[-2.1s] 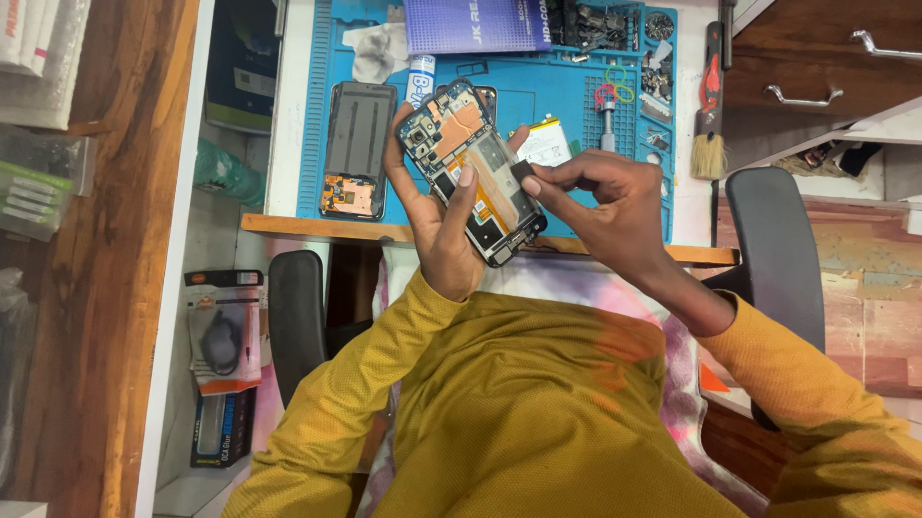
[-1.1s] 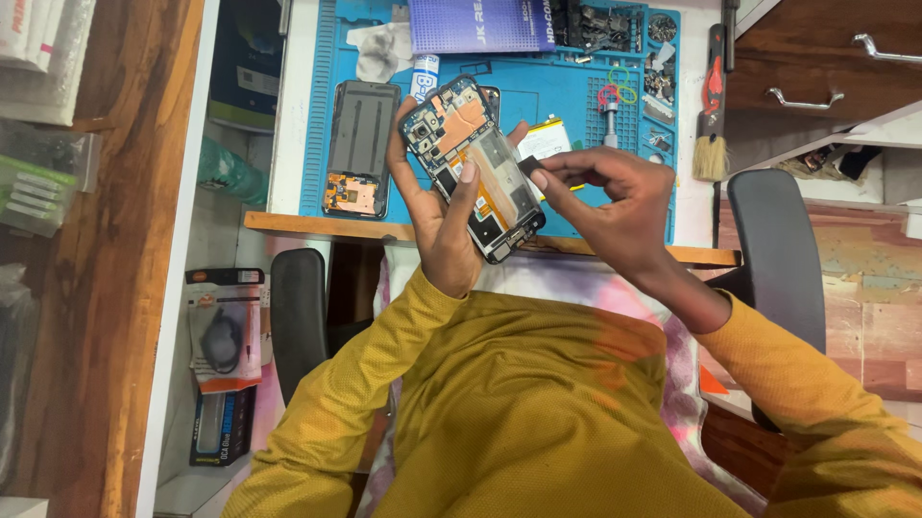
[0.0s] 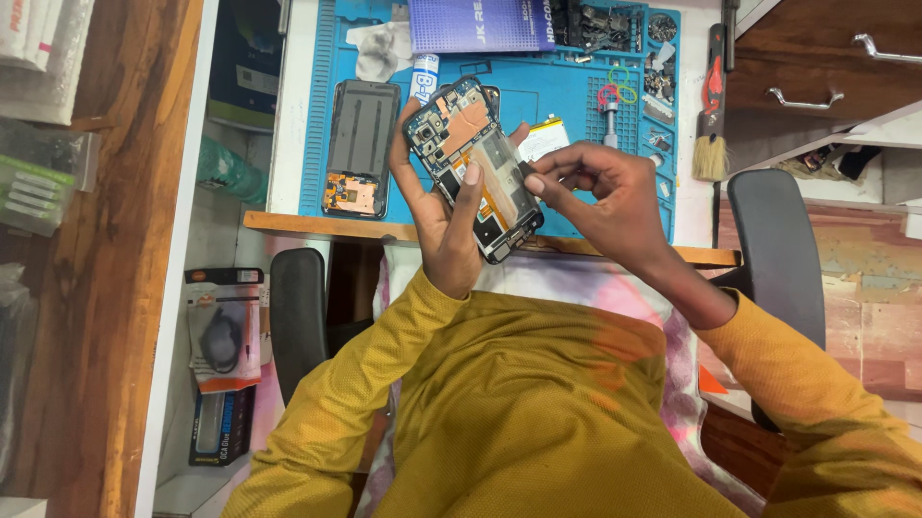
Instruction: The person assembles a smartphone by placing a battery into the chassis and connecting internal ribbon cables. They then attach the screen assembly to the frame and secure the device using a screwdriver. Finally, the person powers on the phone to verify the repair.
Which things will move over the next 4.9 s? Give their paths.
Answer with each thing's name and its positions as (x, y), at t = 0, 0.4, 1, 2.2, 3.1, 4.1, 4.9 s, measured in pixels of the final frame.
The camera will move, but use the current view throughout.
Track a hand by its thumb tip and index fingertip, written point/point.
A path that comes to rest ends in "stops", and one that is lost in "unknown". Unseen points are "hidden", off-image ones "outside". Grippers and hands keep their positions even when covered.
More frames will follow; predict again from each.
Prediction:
opened smartphone chassis: (473, 170) (468, 169) (474, 168) (465, 167) (466, 170) (490, 177) (518, 192)
white battery with yellow edges: (546, 145) (546, 145) (546, 145) (546, 159) (547, 157) (496, 206) (523, 220)
small flat metal blade: (523, 171) (583, 150) hidden hidden hidden (601, 124) (601, 124)
left hand: (475, 165)/(412, 108) (499, 178)/(407, 101) (500, 174)/(416, 106) (489, 168)/(404, 98) (432, 149)/(405, 97) (494, 169)/(447, 109) (527, 196)/(486, 127)
right hand: (535, 185)/(535, 166) (588, 150)/(591, 143) (535, 185)/(526, 157) (530, 176)/(576, 134) (566, 162)/(561, 136) (511, 211)/(527, 159) (551, 171)/(555, 111)

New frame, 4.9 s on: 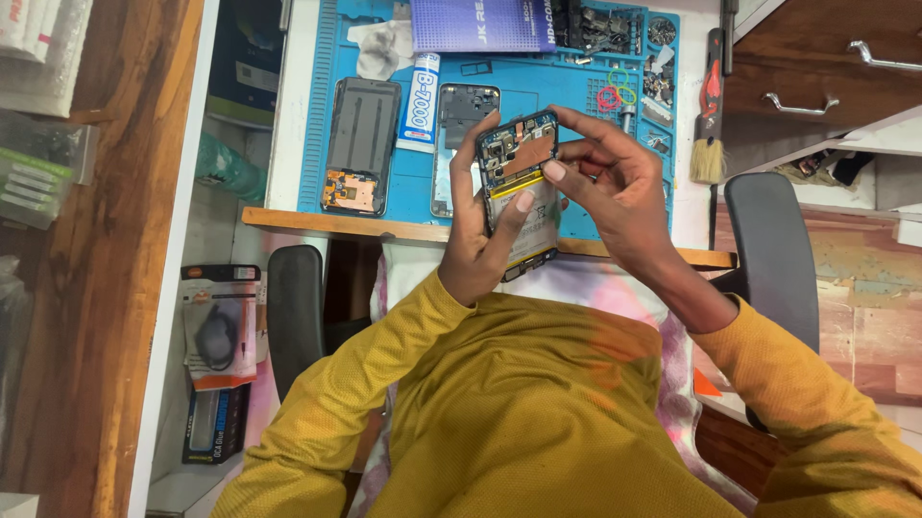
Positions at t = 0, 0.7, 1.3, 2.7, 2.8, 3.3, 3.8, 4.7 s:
opened smartphone chassis: (519, 191) (376, 136) (377, 140) (490, 201) (489, 196) (488, 188) (488, 191) (483, 194)
white battery with yellow edges: (524, 219) (395, 155) (395, 161) (492, 217) stops
small silver screwdriver: (627, 125) (621, 137) (618, 142) hidden hidden hidden hidden hidden
left hand: (528, 195)/(488, 126) (365, 131)/(297, 68) (372, 129)/(305, 69) (493, 177)/(473, 111) (495, 177)/(470, 106) (491, 180)/(461, 102) (492, 187)/(460, 109) (487, 184)/(454, 109)
right hand: (552, 171)/(557, 112) (564, 126)/(558, 106) (610, 158)/(638, 151) outside outside (520, 162)/(506, 97) (515, 164)/(500, 101) (514, 170)/(505, 109)

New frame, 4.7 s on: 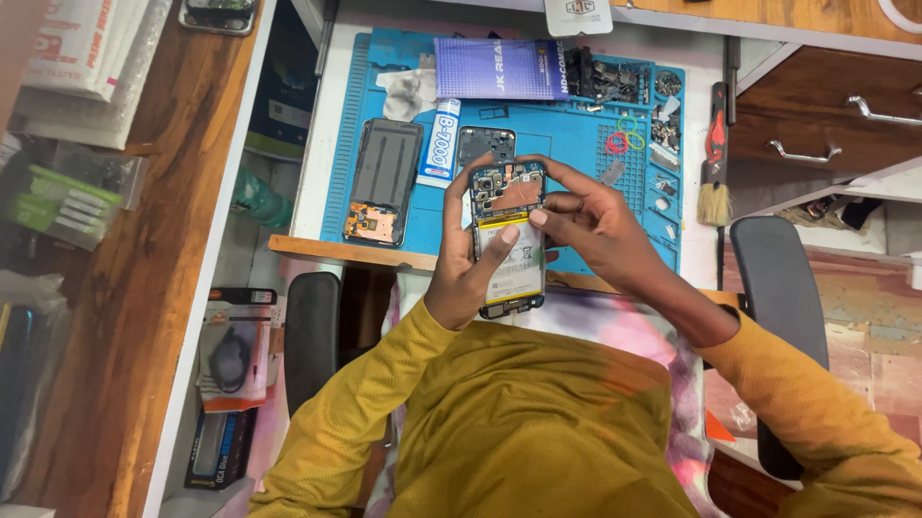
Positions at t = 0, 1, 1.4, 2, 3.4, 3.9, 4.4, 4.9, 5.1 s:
opened smartphone chassis: (509, 237) (462, 213) (453, 242) (480, 247) (505, 246) stops
white battery with yellow edges: (510, 259) (473, 228) (472, 250) (491, 246) hidden hidden hidden hidden hidden
left hand: (514, 231)/(484, 160) (393, 185)/(431, 134) (384, 230)/(464, 149) (504, 265)/(425, 146) (538, 277)/(490, 144) stops
right hand: (538, 217)/(530, 160) (522, 263)/(508, 280) (534, 270)/(539, 296) (548, 237)/(543, 217) (539, 256)/(528, 233) (538, 252)/(533, 235) stops

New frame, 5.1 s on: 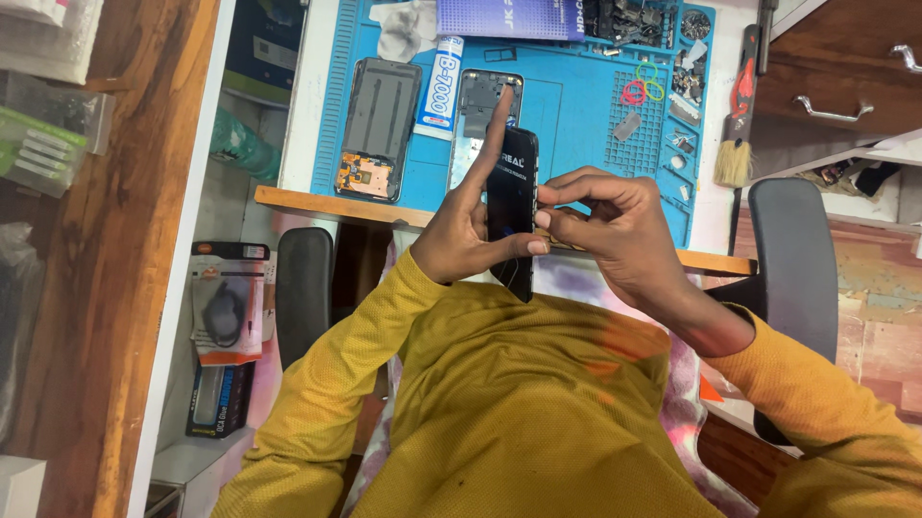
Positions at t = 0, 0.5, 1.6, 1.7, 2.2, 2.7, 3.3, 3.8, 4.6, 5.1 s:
opened smartphone chassis: (510, 211) (511, 211) (512, 213) (513, 213) (510, 213) (521, 203) (572, 167) stops
left hand: (547, 250)/(501, 98) (547, 249)/(496, 102) (549, 255)/(500, 104) (547, 256)/(503, 101) (547, 254)/(503, 100) (556, 238)/(509, 86) (614, 203)/(577, 36) (620, 202)/(584, 46) (616, 199)/(580, 46) (612, 197)/(579, 46)
right hand: (547, 221)/(543, 203) (545, 220)/(544, 202) (548, 221)/(544, 203) (547, 221)/(543, 203) (545, 219)/(544, 202) (553, 209)/(553, 193) (603, 169)/(607, 148) (609, 169)/(610, 149) (603, 166)/(607, 147) (602, 164)/(605, 147)

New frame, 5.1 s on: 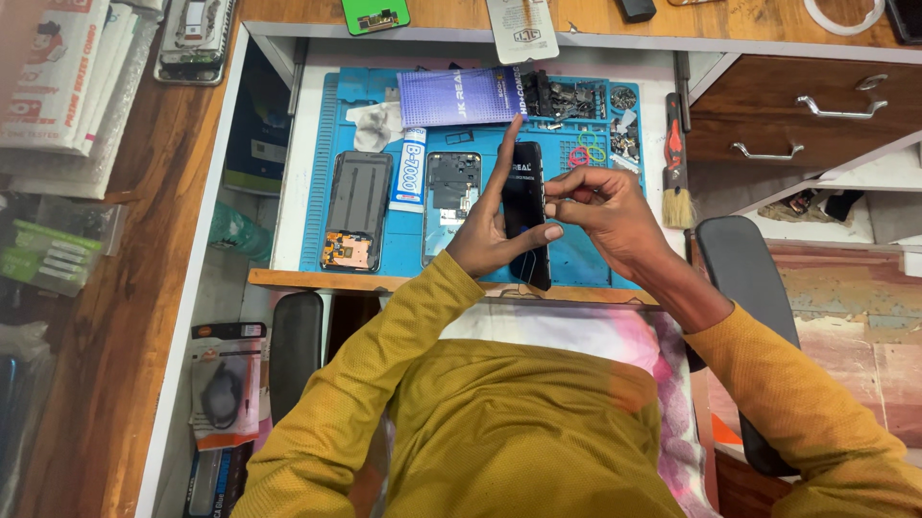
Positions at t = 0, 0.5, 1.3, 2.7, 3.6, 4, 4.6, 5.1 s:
opened smartphone chassis: (526, 214) (525, 214) (526, 213) (521, 210) (494, 237) (499, 214) (509, 214) (520, 227)
left hand: (560, 236)/(512, 118) (562, 238)/(515, 120) (563, 236)/(516, 121) (556, 228)/(510, 120) (476, 247)/(484, 226) (490, 213)/(490, 204) (511, 200)/(505, 193) (537, 246)/(532, 229)
right hand: (555, 209)/(554, 195) (553, 209)/(553, 193) (555, 208)/(555, 192) (555, 201)/(549, 186) (509, 267)/(522, 231) (518, 248)/(518, 200) (662, 119)/(662, 111) (678, 135)/(689, 120)

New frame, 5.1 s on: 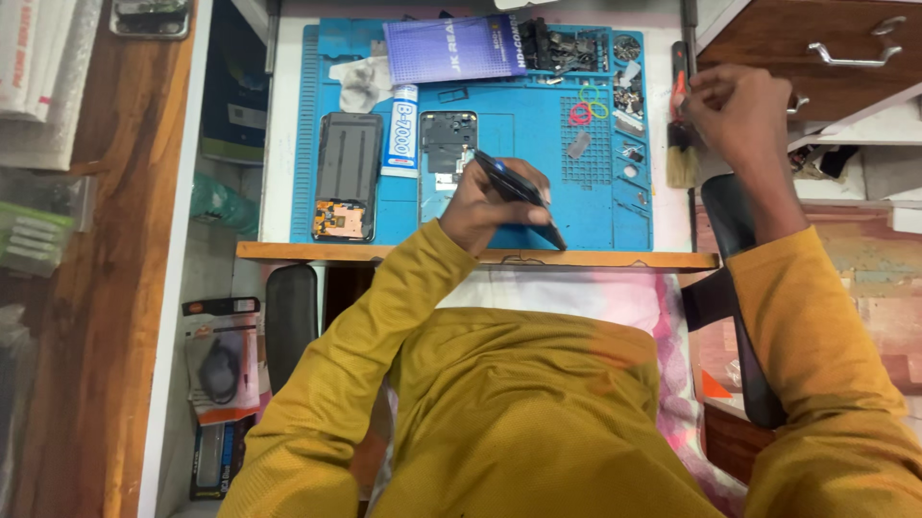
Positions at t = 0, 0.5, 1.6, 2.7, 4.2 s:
small flat metal blade: (579, 145) (579, 145) (577, 148) (528, 191) (533, 202)
left hand: (538, 218)/(532, 200) (528, 208)/(521, 193) (485, 179)/(486, 175) (513, 189)/(504, 177) (525, 201)/(517, 187)
right hand: (683, 99)/(695, 82) (669, 103)/(689, 81) (577, 154)/(580, 135) (537, 199)/(534, 192) (546, 213)/(542, 199)

